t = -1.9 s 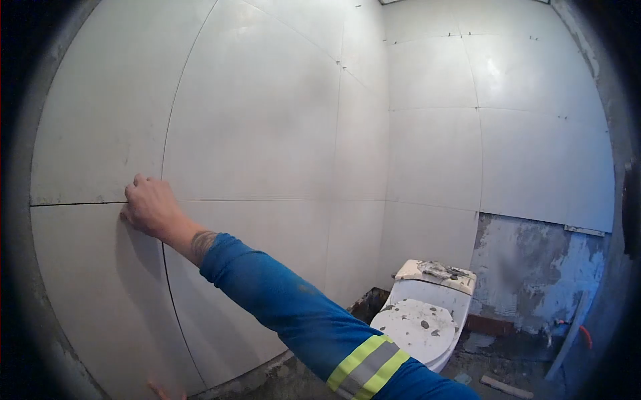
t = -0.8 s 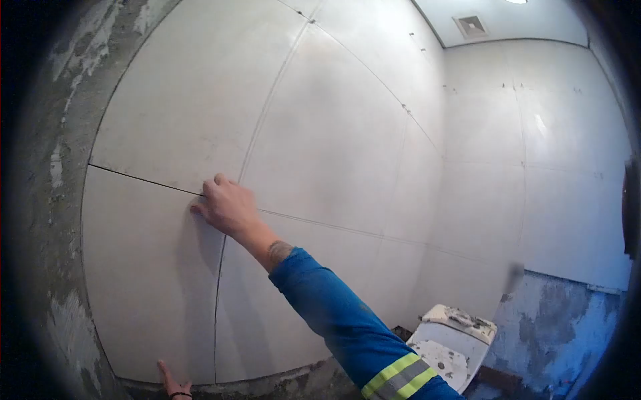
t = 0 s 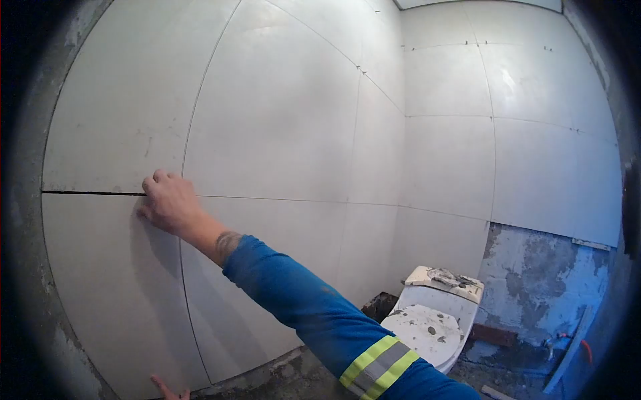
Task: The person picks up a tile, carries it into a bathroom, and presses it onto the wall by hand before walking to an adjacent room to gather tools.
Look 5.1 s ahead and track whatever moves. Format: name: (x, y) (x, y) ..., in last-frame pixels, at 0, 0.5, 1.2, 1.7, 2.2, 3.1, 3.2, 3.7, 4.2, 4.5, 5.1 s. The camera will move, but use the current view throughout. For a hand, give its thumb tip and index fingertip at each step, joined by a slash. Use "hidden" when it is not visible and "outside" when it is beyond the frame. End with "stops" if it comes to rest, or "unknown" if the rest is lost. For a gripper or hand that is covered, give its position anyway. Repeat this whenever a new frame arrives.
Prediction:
large white ceramic tile: (120, 295) (119, 297) (138, 306) (243, 325) hidden hidden hidden hidden hidden hidden hidden
left hand: (153, 376)/(154, 375) (174, 383)/(158, 374) outside/(192, 399) outside unknown
right hand: (146, 208)/(153, 189) (139, 211)/(150, 189) (181, 228)/(179, 206) (305, 169)/(283, 177) (556, 372)/(545, 377) unknown

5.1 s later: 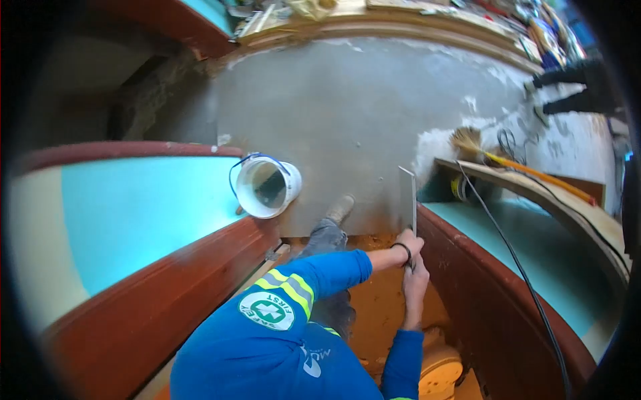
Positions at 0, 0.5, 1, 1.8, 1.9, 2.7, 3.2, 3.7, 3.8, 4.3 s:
large white ceramic tile: (408, 205) (349, 217) (211, 89) (112, 78) (110, 85) (73, 160) (72, 200) (107, 214) (112, 220) (127, 222)
left hand: (418, 236)/(412, 239) (345, 231)/(345, 234) (211, 87)/(226, 92) (123, 70)/(128, 71) (119, 78)/(124, 78) (82, 153)/(84, 152) (63, 195)/(65, 194) (109, 202)/(112, 202) (123, 207)/(124, 206) (143, 215)/(146, 213)
right hand: (409, 262)/(413, 246) (372, 252)/(359, 260) (285, 89)/(277, 107) (160, 47)/(163, 48) (155, 54)/(160, 55) (92, 142)/(97, 139) (90, 198)/(93, 195) (116, 212)/(118, 212) (118, 221)/(120, 220) (126, 225)/(128, 226)

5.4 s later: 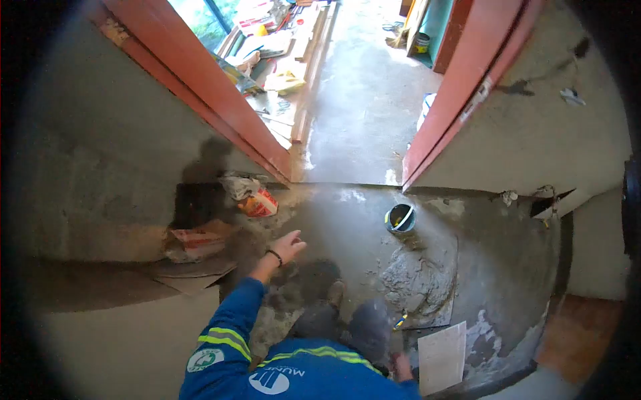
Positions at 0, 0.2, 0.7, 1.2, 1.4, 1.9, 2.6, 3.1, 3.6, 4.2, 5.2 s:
claw hammer with wooden handle: hidden hidden (258, 116) (258, 116) (258, 116) (258, 116) (258, 116) (248, 108) (307, 68) (430, 18) (511, 52)
left hand: (306, 243)/(299, 230) (274, 225)/(269, 219) (285, 141)/(280, 145) (278, 105)/(276, 112) (274, 98)/(273, 101) (283, 102)/(281, 106) (263, 108)/(263, 110) (261, 104)/(260, 109) (314, 38)/(312, 41) outside/(416, 2) (501, 46)/(500, 47)
right hand: (393, 351)/(392, 352) (410, 284)/(410, 286) (375, 110)/(377, 111) (371, 92)/(376, 95) (358, 87)/(362, 88) (305, 89)/(308, 91) (306, 82)/(309, 85) (308, 80)/(311, 82) (337, 47)/(336, 38) (435, 7)/(445, 4) (508, 39)/(510, 44)

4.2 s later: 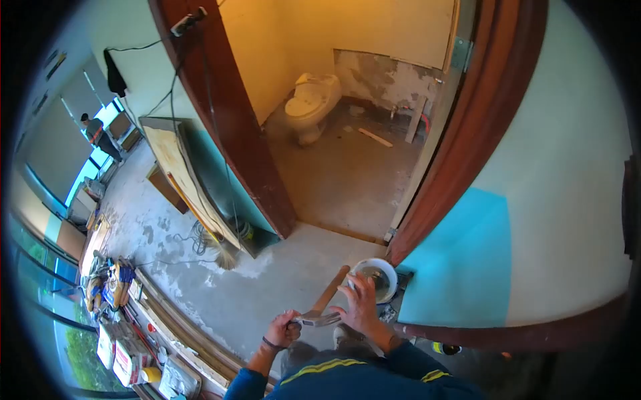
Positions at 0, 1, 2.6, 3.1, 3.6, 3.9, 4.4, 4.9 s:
claw hammer with wooden handle: (324, 300) (367, 162) (294, 124) (276, 161) (263, 161) (274, 161) stops
left hand: (289, 308)/(297, 315) (354, 170)/(355, 174) (274, 165)/(272, 168) (252, 154)/(252, 159) (245, 143)/(243, 145) stops
right hand: (336, 304)/(343, 286) (352, 153)/(357, 154) (291, 118)/(290, 120) (272, 152)/(270, 153) (262, 154)/(262, 155) (267, 155)/(267, 156) stops

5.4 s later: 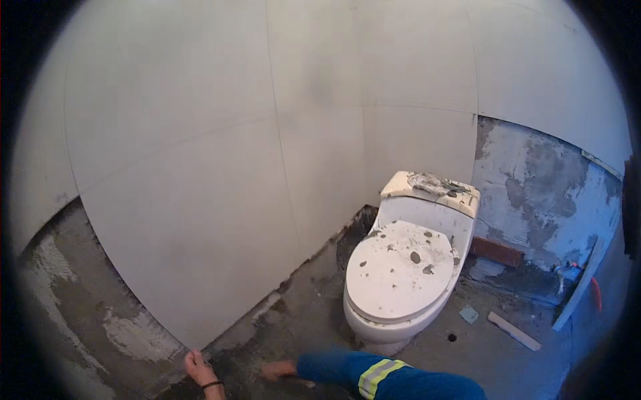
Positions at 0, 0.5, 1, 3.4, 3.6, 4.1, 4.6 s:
left hand: (193, 346)/(195, 349) (199, 358)/(199, 354) outside outside outside unknown

